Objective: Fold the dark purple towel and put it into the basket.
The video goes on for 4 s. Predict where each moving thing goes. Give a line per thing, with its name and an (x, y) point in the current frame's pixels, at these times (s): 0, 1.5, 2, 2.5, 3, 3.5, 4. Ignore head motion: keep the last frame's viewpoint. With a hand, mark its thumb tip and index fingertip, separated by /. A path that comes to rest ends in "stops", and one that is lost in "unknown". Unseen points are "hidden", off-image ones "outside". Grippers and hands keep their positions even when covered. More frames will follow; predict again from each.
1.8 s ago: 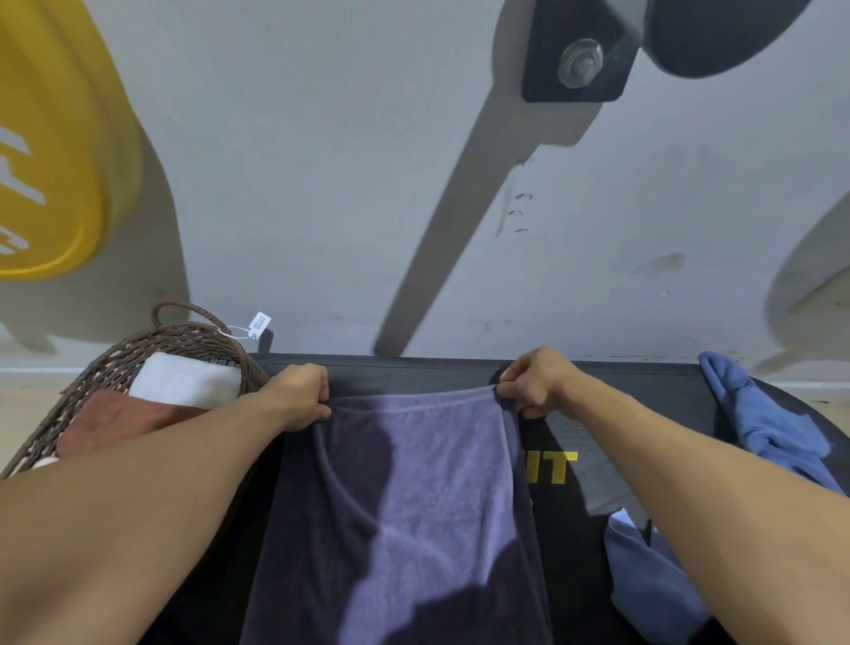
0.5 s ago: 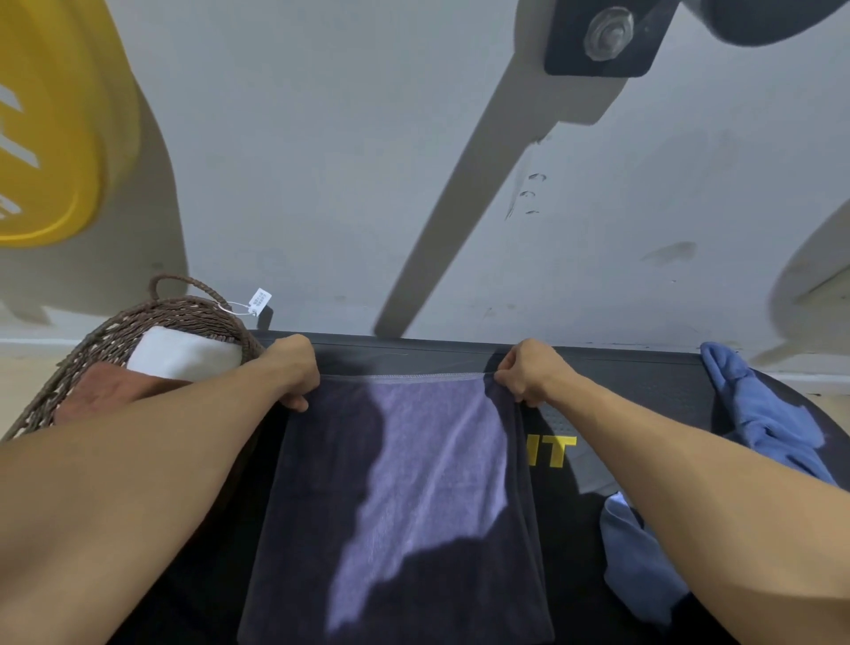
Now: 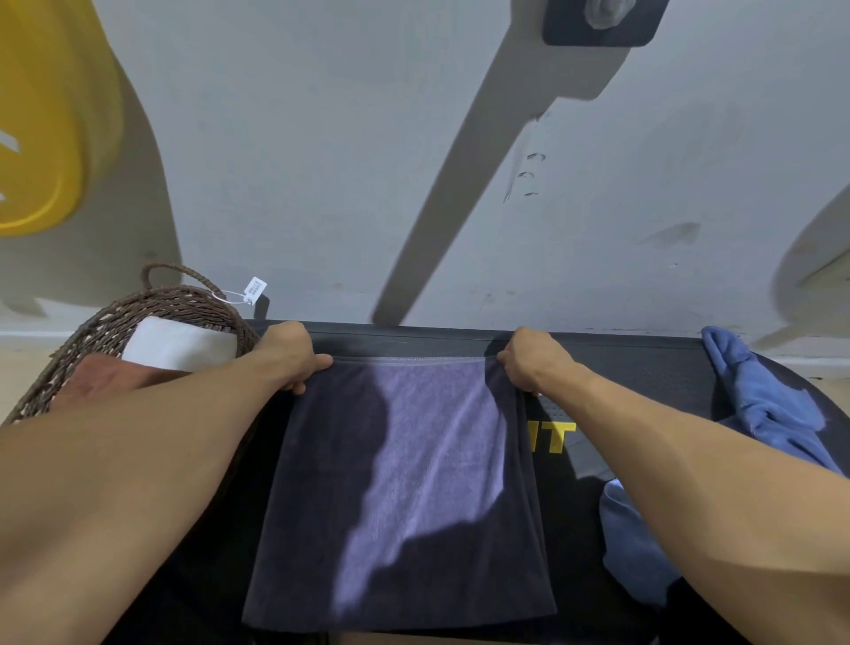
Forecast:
dark purple towel: (402, 489) (412, 485) (415, 495) (414, 492) (416, 483) (428, 558) (428, 522)
left hand: (328, 356)/(302, 370) (449, 414)/(473, 368) (428, 464)/(444, 428) (362, 638)/(383, 573) (320, 575)/(313, 573) (301, 573)/(294, 584) (325, 526)/(327, 526)
right hand: (502, 353)/(512, 363) (550, 562)/(579, 582) (566, 572)/(590, 584) (484, 621)/(478, 598) (493, 552)/(514, 560) outside/(571, 636) (539, 519)/(544, 545)

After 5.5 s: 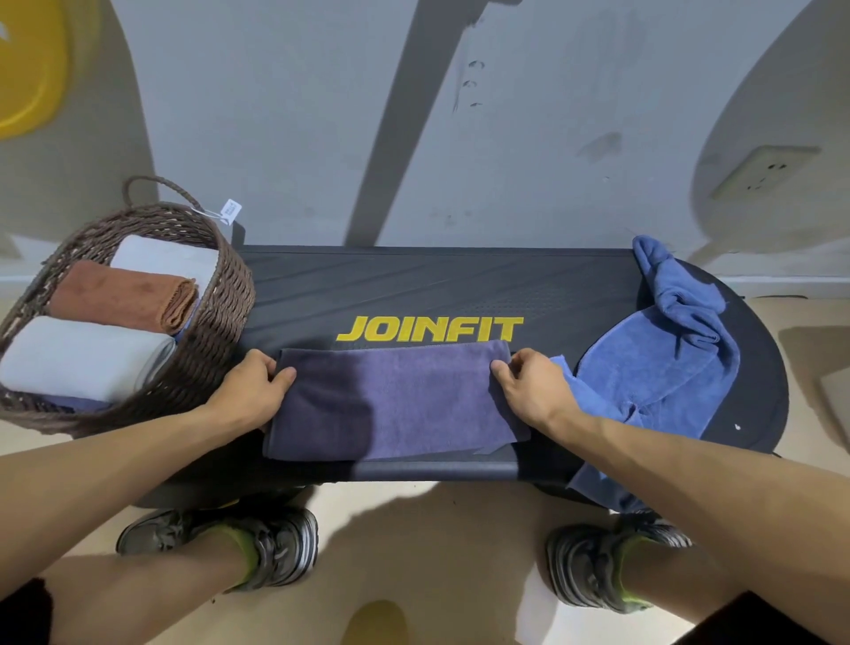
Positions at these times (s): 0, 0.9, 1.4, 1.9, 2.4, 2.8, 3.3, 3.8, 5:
dark purple towel: (392, 402) (397, 410) (357, 410) (366, 411) (432, 399) (435, 428) (375, 418) (366, 423) (381, 428)
left hand: (289, 367)/(273, 377) (281, 445)/(270, 456) (434, 401)/(423, 370) (442, 412)/(432, 367) (432, 401)/(417, 360) (436, 356)/(433, 353) (353, 388)/(355, 388) (331, 411)/(314, 429) (343, 422)/(312, 427)
right hand: (497, 359)/(505, 379) (511, 419)/(536, 430) (491, 401)/(508, 415) (473, 395)/(485, 392) (516, 357)/(530, 378) (484, 344)/(495, 364) (391, 411)/(397, 375) (393, 453)/(370, 385) (392, 411)/(405, 357)

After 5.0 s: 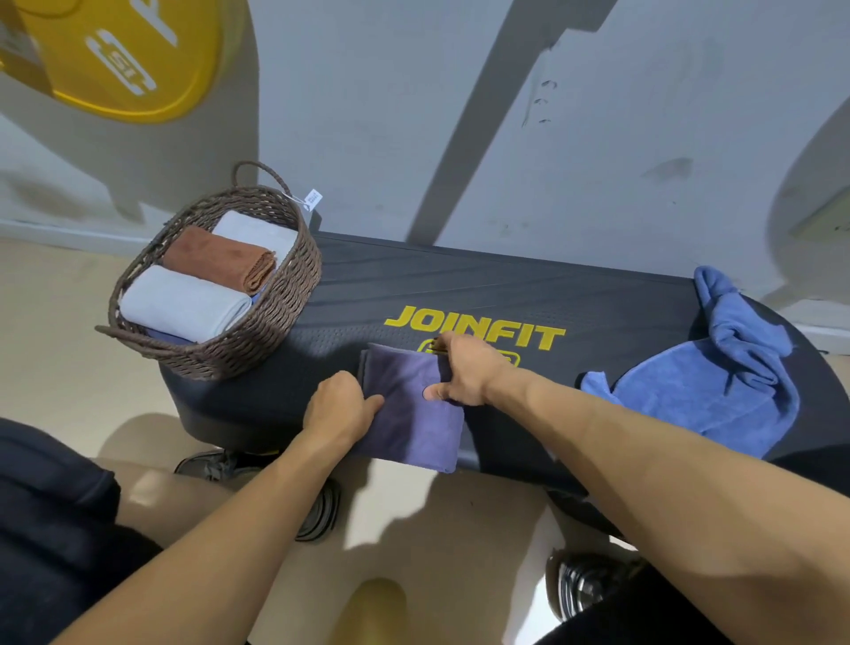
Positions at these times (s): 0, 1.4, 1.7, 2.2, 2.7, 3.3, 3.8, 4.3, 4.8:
dark purple towel: (412, 410) (465, 384) (465, 389) (472, 391) (467, 390) (460, 394) (461, 392) (485, 389) (372, 338)
left hand: (378, 397)/(351, 397) (463, 447)/(460, 406) (450, 449)/(450, 414) (445, 388)/(437, 381) (434, 371)/(416, 392) (411, 373)/(409, 394) (430, 370)/(412, 403) (482, 366)/(451, 357) (348, 297)/(355, 275)
right hand: (424, 394)/(444, 349) (486, 414)/(485, 397) (502, 461)/(494, 387) (503, 403)/(518, 409) (499, 370)/(512, 384) (508, 357)/(513, 366) (505, 355)/(520, 367) (486, 361)/(472, 295) (387, 363)/(381, 341)

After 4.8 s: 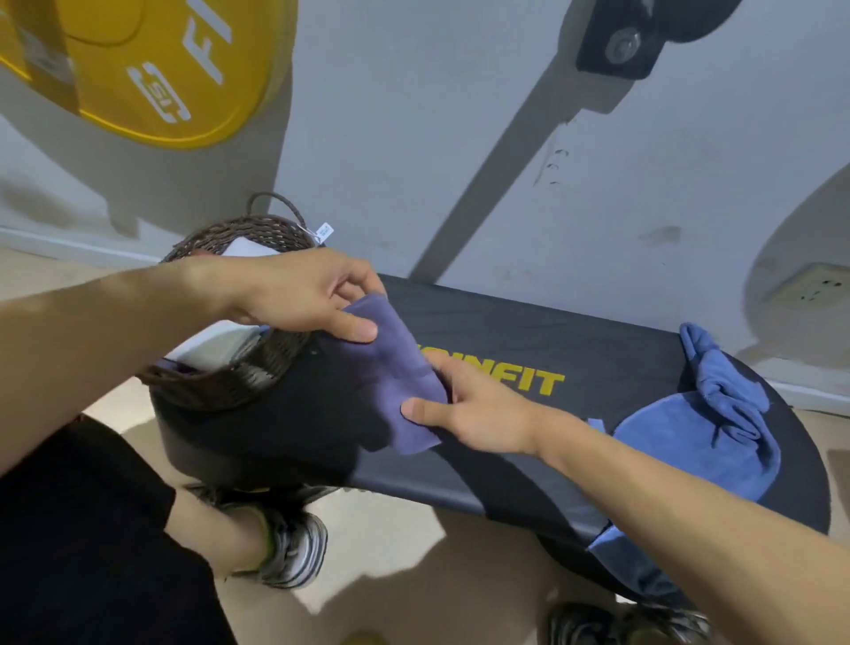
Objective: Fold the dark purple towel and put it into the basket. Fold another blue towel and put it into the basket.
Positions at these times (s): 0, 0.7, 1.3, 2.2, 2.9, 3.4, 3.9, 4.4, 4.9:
dark purple towel: (385, 375) (304, 259) (298, 260) (315, 275) (241, 255) stops
blue towel: (704, 436) (704, 436) (704, 436) (704, 436) (698, 467) (662, 457) (542, 395) (534, 397) (526, 393)
left hand: (376, 337)/(382, 315) (223, 228)/(219, 209) (225, 235)/(199, 238) (254, 228)/(261, 234) (668, 500)/(646, 451) (601, 441)/(581, 428) (429, 355)/(411, 340) (418, 368)/(411, 353) (410, 296)/(418, 298)
right hand: (407, 403)/(400, 381) (284, 236)/(305, 227) (265, 252)/(267, 246) (342, 287)/(344, 287) (723, 466)/(745, 470) (659, 435)/(659, 440) (610, 380)/(610, 380) (633, 399)/(645, 385) (615, 366)/(634, 378)

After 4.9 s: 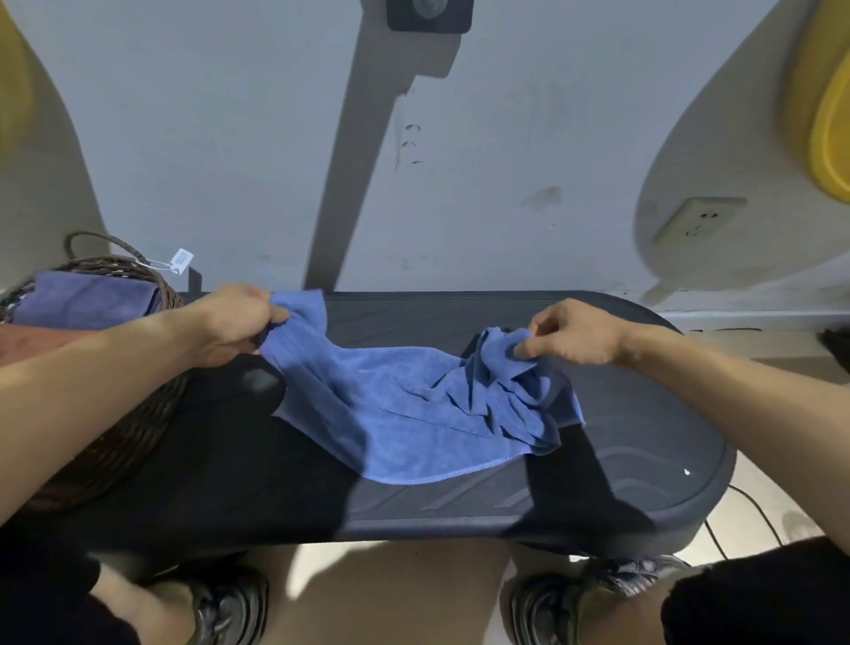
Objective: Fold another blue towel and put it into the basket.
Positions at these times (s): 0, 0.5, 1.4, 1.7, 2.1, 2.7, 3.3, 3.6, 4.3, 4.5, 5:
blue towel: (425, 403) (413, 413) (357, 430) (333, 394) (314, 389) (356, 355) (369, 379) (380, 370) (368, 357) (369, 349) (377, 347)
left hand: (284, 320)/(293, 321) (272, 449)/(269, 421) (360, 282)/(367, 296) (335, 227)/(340, 269) (356, 292)/(358, 271) (347, 269)/(353, 291) (338, 287)/(322, 285) (390, 400)/(353, 407) (305, 331)/(308, 360) (355, 382)/(330, 407) (371, 407)/(352, 401)
right hand: (513, 351)/(535, 359) (483, 260)/(508, 281) (382, 356)/(369, 344) (364, 300)/(383, 263) (363, 313)/(396, 328) (456, 254)/(449, 259) (477, 302)/(483, 287) (469, 378)/(477, 366) (481, 310)/(483, 326) (444, 362)/(456, 384) (374, 406)/(380, 396)

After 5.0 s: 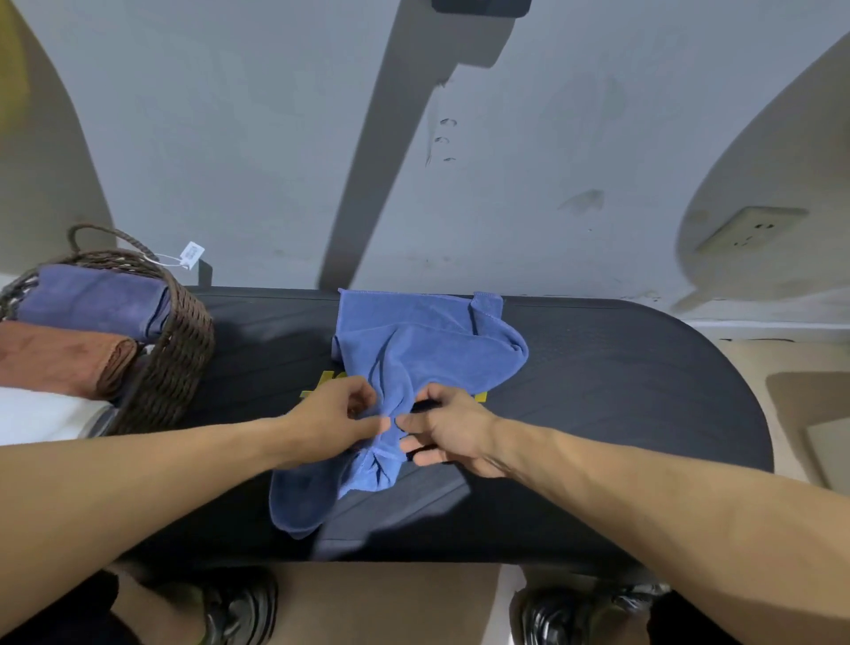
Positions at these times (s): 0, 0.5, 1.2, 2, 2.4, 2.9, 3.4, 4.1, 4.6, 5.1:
blue towel: (405, 375) (415, 385) (423, 394) (413, 400) (404, 388) (437, 406) (441, 388) (437, 382) (429, 407) (445, 445)
left hand: (390, 424)/(370, 415) (373, 374)/(378, 381) (436, 490)/(444, 458) (431, 345)/(414, 363) (394, 316)/(393, 337) (369, 314)/(349, 329) (379, 364)/(354, 380) (358, 399)/(365, 403) (302, 435)/(308, 439) (324, 543)/(330, 523)
right hand: (394, 424)/(399, 412) (420, 424)/(441, 403) (468, 496)/(478, 449) (414, 443)/(420, 421) (466, 384)/(457, 416) (497, 454)/(503, 441) (491, 328)/(485, 342) (497, 444)/(510, 434) (545, 430)/(567, 439) (567, 488)/(590, 496)

